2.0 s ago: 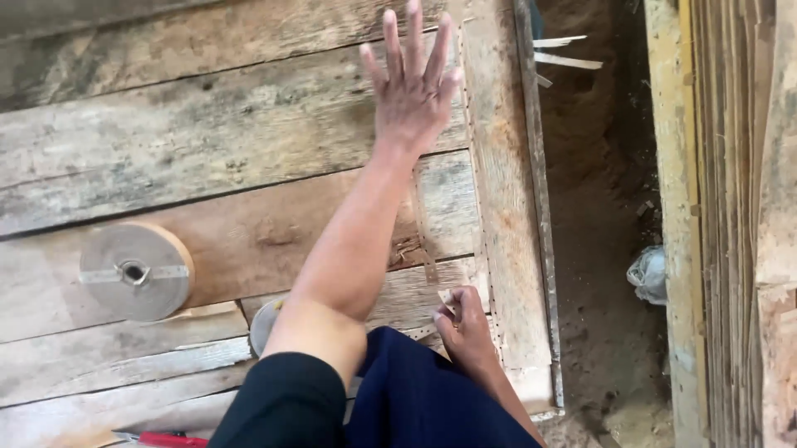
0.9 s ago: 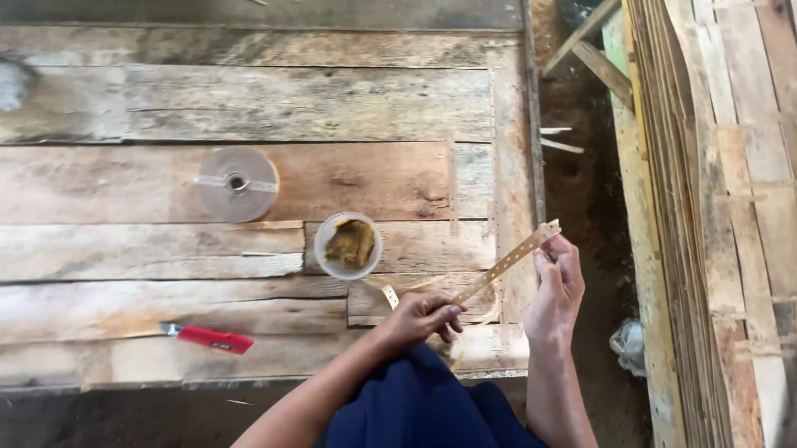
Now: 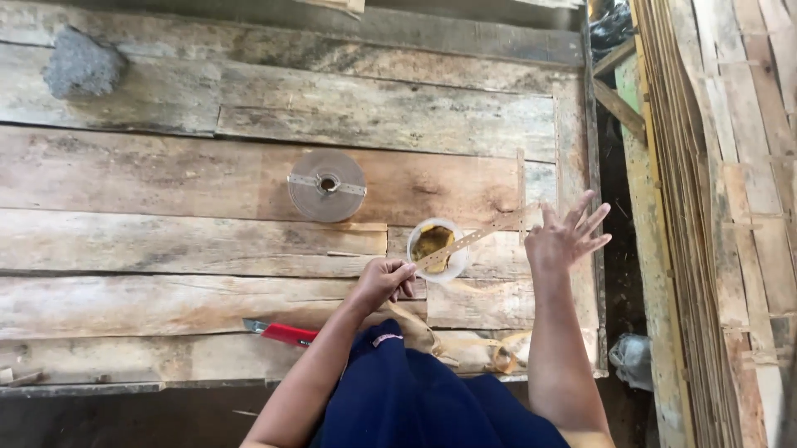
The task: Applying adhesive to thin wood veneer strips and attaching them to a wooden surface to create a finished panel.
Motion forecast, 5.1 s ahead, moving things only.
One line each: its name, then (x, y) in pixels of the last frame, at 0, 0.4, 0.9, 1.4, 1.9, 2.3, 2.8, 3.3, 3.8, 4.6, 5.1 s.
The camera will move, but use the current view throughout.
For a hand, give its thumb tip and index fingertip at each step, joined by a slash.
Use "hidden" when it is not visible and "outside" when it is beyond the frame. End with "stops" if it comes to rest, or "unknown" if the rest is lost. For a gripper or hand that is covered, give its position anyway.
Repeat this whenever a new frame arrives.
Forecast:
perforated brown paper tape strip: (430, 260) (410, 255) (406, 257) (375, 317) (400, 322) (382, 295) (386, 270) (401, 314) (413, 303) (425, 298) (428, 295)
clear plastic cup with yellow sponge: (437, 249) (437, 249) (430, 236) (467, 217) stops
left hand: (411, 264)/(412, 278) (408, 257)/(411, 270) (398, 259)/(403, 279) (372, 293)/(386, 287) (371, 263)/(391, 254) (377, 221)/(381, 215) (386, 210)/(386, 207) (373, 183)/(372, 182) (375, 181)/(373, 180) (380, 188)/(384, 179) (383, 193)/(383, 180)
right hand: (541, 224)/(547, 204) (485, 234)/(484, 206) (423, 278)/(414, 240) (427, 252)/(425, 233) (406, 285)/(407, 271) (384, 299)/(383, 290) (385, 288)/(389, 274) (364, 265)/(374, 261) (368, 261)/(375, 259) stops

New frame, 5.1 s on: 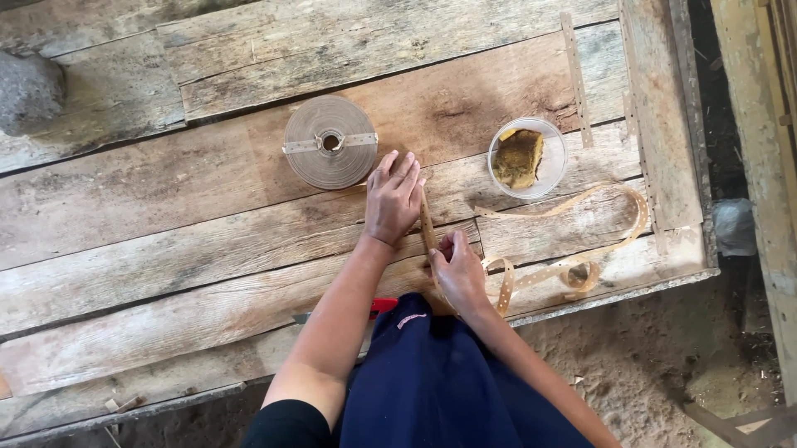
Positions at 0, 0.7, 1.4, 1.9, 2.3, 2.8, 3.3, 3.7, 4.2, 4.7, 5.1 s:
perforated brown paper tape strip: (507, 286) (508, 282) (506, 284) (506, 282) (512, 263) (538, 234) (552, 215) (558, 218) (552, 222) (558, 237) (564, 258)
left hand: (424, 178)/(421, 163) (430, 199)/(419, 163) (431, 213)/(431, 184) (435, 238)/(431, 189) (434, 245)/(428, 187) (429, 254)/(429, 184) (450, 146)/(443, 107) (434, 100)/(414, 65) (453, 161)/(440, 123) (459, 187)/(455, 152) (538, 252)/(548, 275)
right hand: (428, 255)/(440, 251) (430, 251)/(440, 249) (428, 250)/(440, 247) (430, 251)/(444, 246) (426, 252)/(430, 247) (432, 244)/(452, 226) (425, 268)/(430, 251) (426, 274)/(433, 256) (417, 272)/(440, 265) (444, 275)/(457, 268) (587, 254)/(629, 239)

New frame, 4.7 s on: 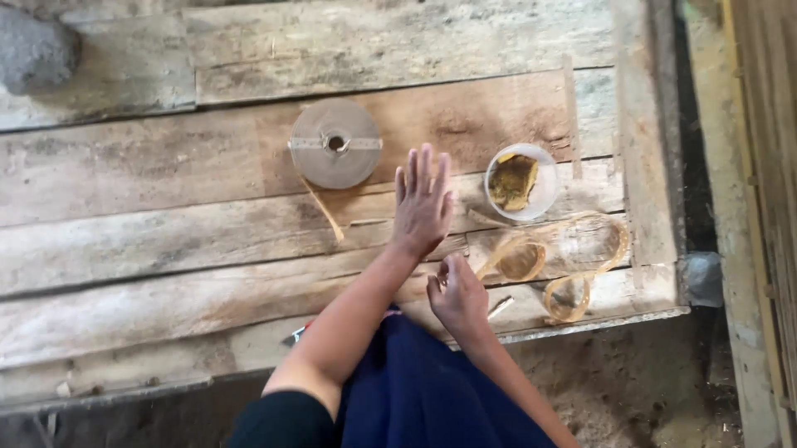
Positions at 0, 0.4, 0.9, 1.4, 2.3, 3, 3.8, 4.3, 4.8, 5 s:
perforated brown paper tape strip: (542, 249) (545, 263) (525, 218) (521, 214) (517, 213) (538, 194) (510, 257) (528, 237) (541, 280) (511, 305)
left hand: (451, 195)/(449, 160) (521, 257)/(529, 280) (506, 236)/(510, 253) (507, 221)/(506, 240) (510, 217)/(513, 233) (528, 214)/(531, 230) (534, 196)/(542, 220) (543, 273)/(549, 265) (512, 298)/(529, 265) (490, 264)/(477, 243)
right hand: (430, 279)/(443, 273) (567, 261)/(606, 248) (642, 180)/(622, 158) (536, 230)/(511, 196) (538, 210)/(521, 189) (624, 109)/(621, 113) (541, 223)/(518, 175) (548, 203)/(514, 182) (535, 296)/(533, 252) (515, 319)/(511, 291)

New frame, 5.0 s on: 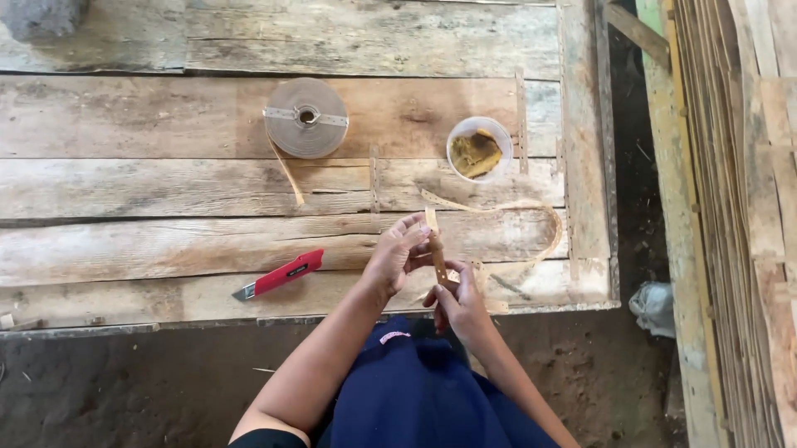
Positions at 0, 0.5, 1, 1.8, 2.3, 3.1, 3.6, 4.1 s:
perforated brown paper tape strip: (441, 271) (454, 279) (438, 247) (489, 248) (490, 260) stops
left hand: (427, 227)/(422, 214) (411, 232)/(402, 208) (426, 224)/(410, 196) (426, 215)/(416, 189) (423, 209)/(405, 174) (420, 193)/(421, 183) (422, 188)/(420, 184) (424, 187)/(419, 185)
right hand: (442, 283)/(443, 260) (458, 222)/(458, 212) (439, 260)/(446, 246) (438, 254)/(432, 241) (433, 260)/(430, 265) (420, 253)/(419, 263) (421, 249)/(420, 257) (419, 250)/(419, 256)

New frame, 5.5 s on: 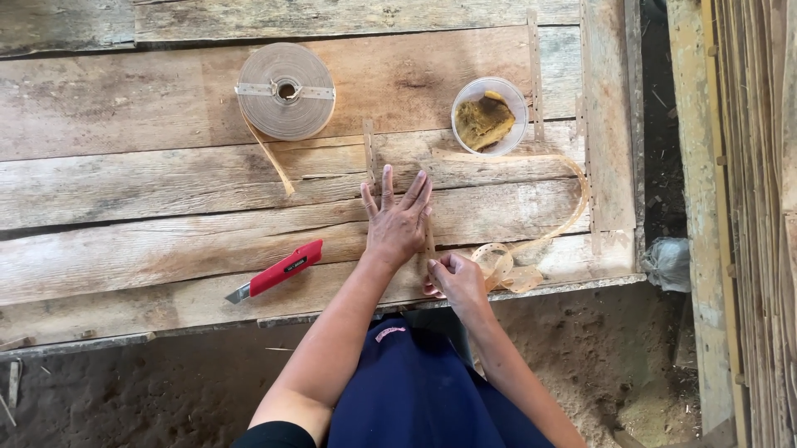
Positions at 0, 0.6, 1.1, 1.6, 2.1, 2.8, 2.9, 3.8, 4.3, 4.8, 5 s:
perforated brown paper tape strip: (511, 264) (506, 264) (511, 262) (510, 262) (507, 257) (512, 257) (512, 256) (559, 232) stops
left hand: (428, 209)/(430, 182) (434, 228)/(429, 183) (437, 236)/(436, 207) (436, 251)/(434, 214) (436, 265)/(434, 212) (432, 262)/(433, 211) (432, 262)/(433, 211) (432, 256)/(420, 199) stops
right hand: (430, 263)/(430, 272) (423, 263)/(426, 275) (426, 260)/(429, 274) (431, 272)/(431, 280) (430, 273)/(431, 283) (422, 270)/(429, 273) (424, 269)/(431, 273) (430, 220)/(469, 203) (425, 196)/(474, 180) (418, 184)/(477, 172) (420, 177)/(477, 164)

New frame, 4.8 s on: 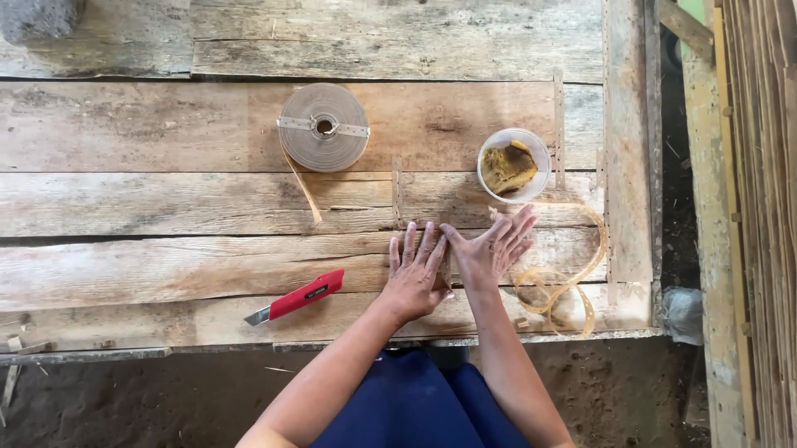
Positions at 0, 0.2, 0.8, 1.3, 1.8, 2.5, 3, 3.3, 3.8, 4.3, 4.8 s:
perforated brown paper tape strip: (575, 276) (575, 276) (575, 276) (575, 276) (586, 259) (545, 303) (442, 327) (405, 337) (280, 396) (214, 299) (247, 318)
clear plastic cup with yellow sponge: (513, 165) (513, 165) (513, 165) (513, 165) (513, 165) (388, 240) (217, 240) (182, 240) (117, 259) stops
red utility knife: (298, 296) (298, 296) (298, 296) (298, 296) (298, 296) (247, 330) (82, 311) outside outside stops
left hand: (447, 296)/(442, 236) (447, 296)/(440, 234) (444, 292)/(444, 224) (454, 248)/(454, 209) (471, 266)/(478, 231) (324, 314)/(327, 267) (194, 309)/(195, 280) (129, 262)/(132, 233) (134, 258)/(142, 189) (148, 284)/(167, 305) (161, 274)/(171, 296)
right hand: (438, 220)/(497, 212) (440, 212)/(497, 205) (442, 278)/(487, 250) (481, 302)/(504, 289) (531, 238)/(564, 231) (418, 243)/(443, 219) (242, 246)/(274, 225) (206, 242)/(241, 226) (116, 231)/(126, 218) (219, 159)/(230, 145) (359, 178)/(352, 151)

